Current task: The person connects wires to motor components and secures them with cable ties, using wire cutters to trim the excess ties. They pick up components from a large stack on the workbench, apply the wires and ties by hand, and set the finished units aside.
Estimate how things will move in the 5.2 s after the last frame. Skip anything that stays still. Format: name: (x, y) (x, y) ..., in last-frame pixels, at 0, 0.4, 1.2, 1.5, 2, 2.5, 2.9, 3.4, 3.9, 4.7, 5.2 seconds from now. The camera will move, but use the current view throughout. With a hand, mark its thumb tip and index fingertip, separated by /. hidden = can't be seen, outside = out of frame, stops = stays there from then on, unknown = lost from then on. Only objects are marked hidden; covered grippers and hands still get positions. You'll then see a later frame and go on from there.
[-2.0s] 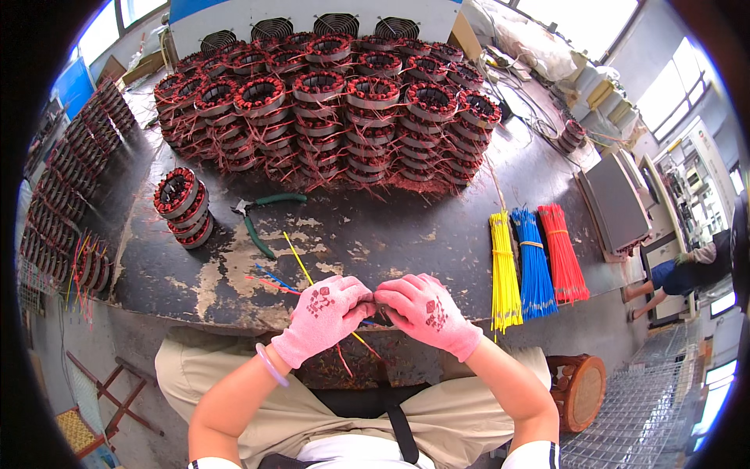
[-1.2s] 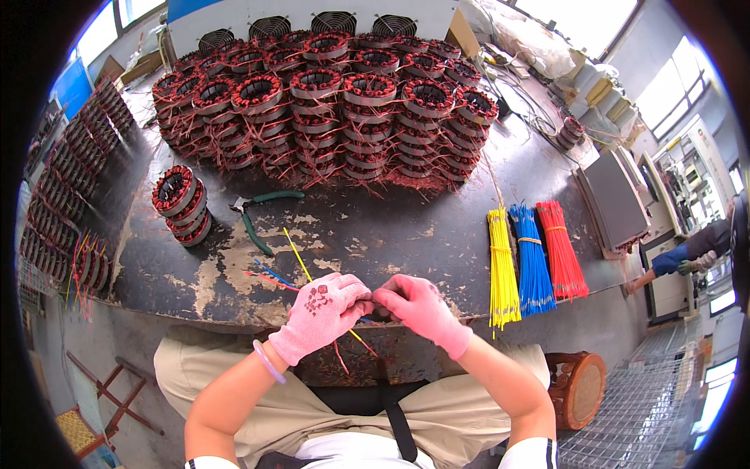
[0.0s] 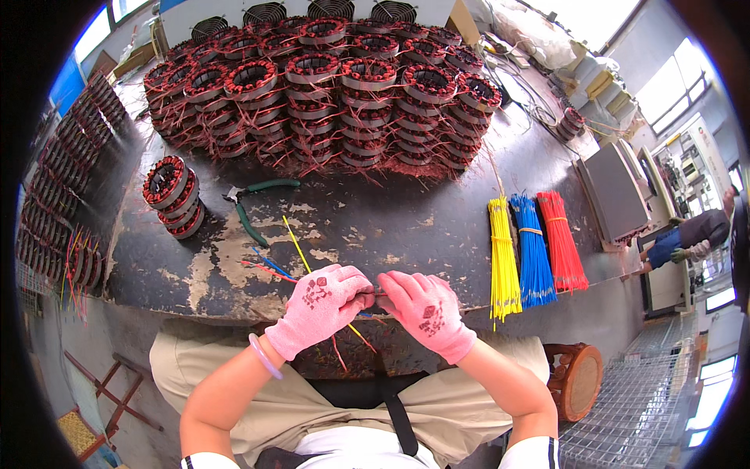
wound stator with red, yellow and blue leads: (352, 305) (352, 306) (342, 305) (344, 307) (343, 308) (329, 307) (317, 303) (280, 300) (282, 297) (283, 289) (284, 289)
green-handled wire cutters: (246, 199) (246, 199) (246, 199) (246, 199) (246, 199) (246, 199) (246, 199) (246, 199) (291, 190) (365, 321) (364, 310)
left hand: (364, 300)/(366, 294) (363, 301)/(366, 294) (349, 298)/(353, 293) (356, 301)/(356, 294) (354, 302)/(355, 295) (345, 296)/(350, 281) (316, 338)/(334, 276) (289, 333)/(287, 274) (287, 328)/(289, 271) (274, 322)/(297, 264) (275, 323)/(293, 263)
right hand: (380, 299)/(384, 275) (385, 303)/(384, 286) (370, 297)/(370, 279) (377, 302)/(379, 297) (380, 297)/(378, 279) (377, 300)/(358, 286) (375, 294)/(359, 281) (265, 235)/(289, 174) (317, 186)/(299, 199) (368, 320)/(353, 336) (360, 306)/(356, 323)

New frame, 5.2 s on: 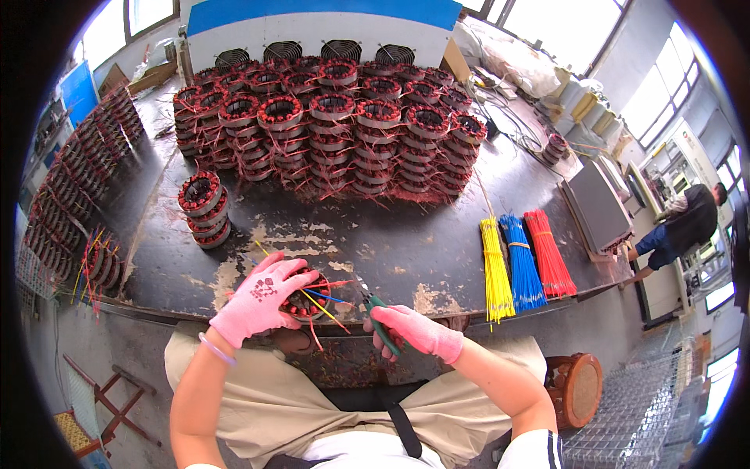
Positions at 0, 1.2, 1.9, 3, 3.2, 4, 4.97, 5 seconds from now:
wound stator with red, yellow and blue leads: (305, 295) (318, 286) (321, 283) (315, 280) (314, 281) (314, 279) (242, 281) (240, 281)
green-handled wire cutters: (377, 312) (390, 299) (405, 292) (403, 291) (391, 306) (383, 300) (294, 214) (291, 215)
left hand: (295, 328)/(315, 273) (320, 318)/(320, 261) (330, 316)/(311, 259) (332, 305)/(300, 256) (329, 304)/(298, 254) (329, 304)/(300, 253) (251, 304)/(230, 253) (251, 305)/(229, 254)
right hand: (373, 310)/(368, 329) (389, 304)/(380, 324) (408, 299)/(391, 316) (404, 297)/(388, 313) (396, 308)/(382, 328) (383, 301)/(380, 323) (308, 237)/(315, 215) (313, 240)/(315, 218)

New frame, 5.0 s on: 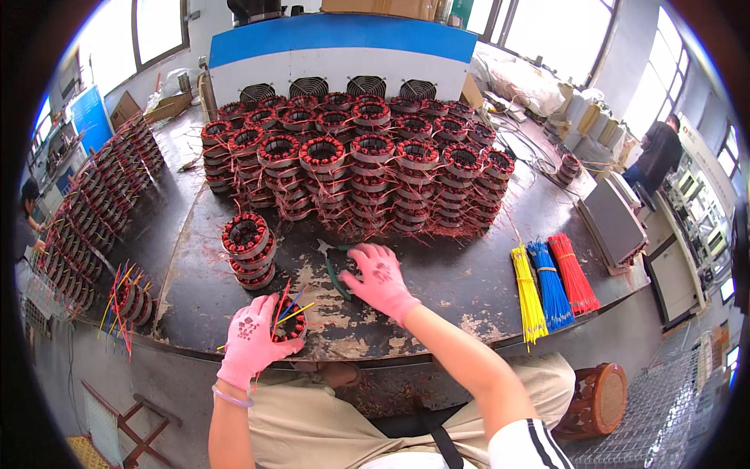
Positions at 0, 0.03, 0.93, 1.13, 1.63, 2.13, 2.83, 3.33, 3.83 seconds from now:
wound stator with red, yellow and blue leads: (285, 324) (283, 323) (282, 322) (275, 326) (103, 298) (112, 291) stops
left hand: (296, 346)/(270, 296) (296, 347)/(269, 297) (289, 351)/(266, 297) (293, 345)/(258, 303) (118, 306)/(90, 277) (128, 295)/(106, 273) (124, 292)/(104, 279) stops
right hand: (348, 277)/(352, 255) (353, 280)/(354, 259) (444, 262)/(443, 239) (431, 284)/(429, 271) (425, 321)/(420, 298) (431, 322)/(424, 299) stops

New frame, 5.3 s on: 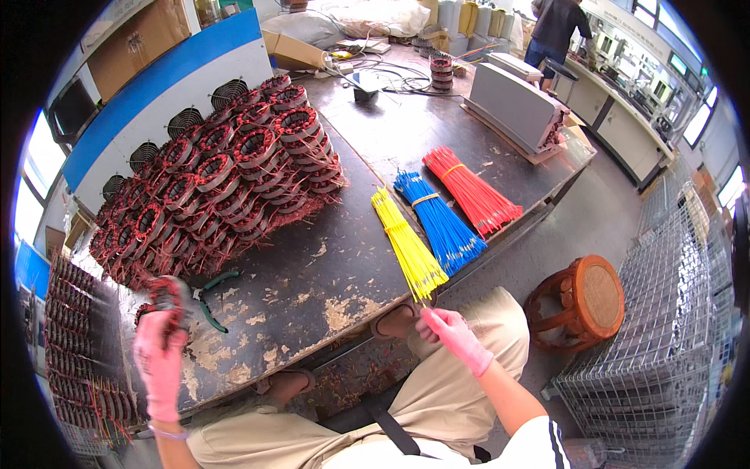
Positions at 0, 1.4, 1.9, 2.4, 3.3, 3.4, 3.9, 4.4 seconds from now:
wound stator ring: (169, 303) (279, 359) stops
yellow lead wire: (416, 288) (247, 357) (249, 352) (250, 353) (248, 355) (249, 354) (255, 352) (249, 357)
left hand: (178, 334)/(170, 315) (278, 347)/(280, 333) (281, 336)/(283, 319) (280, 336)/(280, 317) (278, 329)/(271, 317) (279, 330)/(272, 320) (283, 338)/(282, 324) (292, 342)/(291, 331)
right hand: (423, 307)/(419, 329) (320, 366)/(324, 360) (293, 332)/(296, 339) (313, 325)/(316, 326) (299, 335)/(299, 336) (294, 332)/(295, 333) (315, 330)/(311, 324) (313, 339)/(305, 330)

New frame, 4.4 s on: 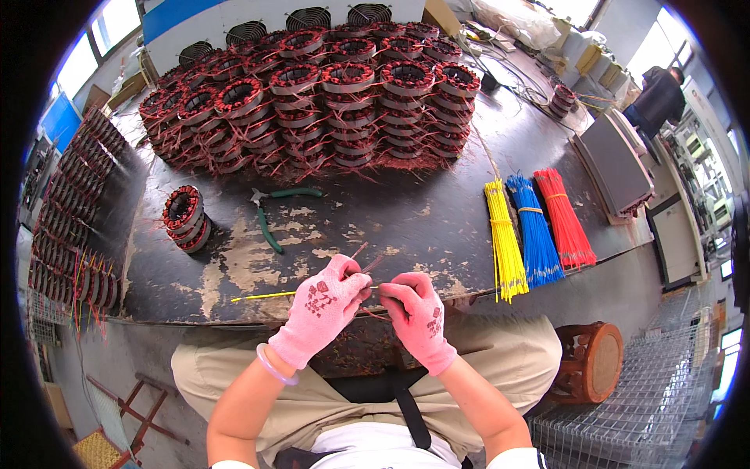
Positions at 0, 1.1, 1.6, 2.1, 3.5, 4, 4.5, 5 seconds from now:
yellow lead wire: (302, 293) (313, 291) (313, 290) (318, 291) (318, 290) (318, 290) (323, 293) (315, 291)
left hand: (360, 294)/(366, 283) (366, 295)/(366, 284) (366, 292)/(369, 284) (365, 296)/(368, 288) (367, 296)/(369, 287) (367, 300)/(370, 290) (373, 308)/(375, 299) (359, 297)/(362, 291)
right hand: (383, 299)/(383, 287) (380, 284)/(379, 279) (384, 295)/(379, 271) (394, 299)/(386, 281) (390, 300)/(394, 272) (394, 300)/(396, 290) (395, 299)/(399, 308) (389, 301)/(377, 275)

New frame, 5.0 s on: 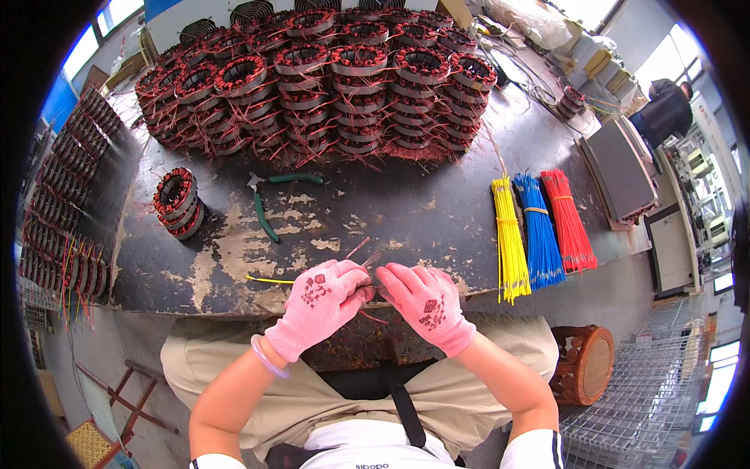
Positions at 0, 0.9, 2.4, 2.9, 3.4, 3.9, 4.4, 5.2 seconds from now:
wound stator ring: (346, 297) (347, 298) (324, 300) (327, 297) (328, 297) (362, 327) (336, 302) (340, 301)
yellow lead wire: (314, 285) (309, 284) (315, 288) (315, 286) (315, 288) (328, 312) (304, 291) (304, 283)
blue lead wire: hidden hidden hidden hidden (541, 245) (510, 320) (311, 283) (297, 292)
left hand: (360, 291)/(364, 285) (364, 298)/(366, 289) (334, 265)/(336, 253) (338, 266)/(340, 253) (340, 266)/(342, 253) (414, 320)/(418, 295) (333, 275)/(354, 249) (362, 286)/(360, 276)
right hand: (390, 296)/(379, 269) (382, 283)/(381, 299) (537, 274)/(542, 297) (526, 270)/(540, 284) (537, 271)/(540, 281) (502, 350)/(512, 361) (358, 275)/(361, 273) (382, 286)/(380, 274)

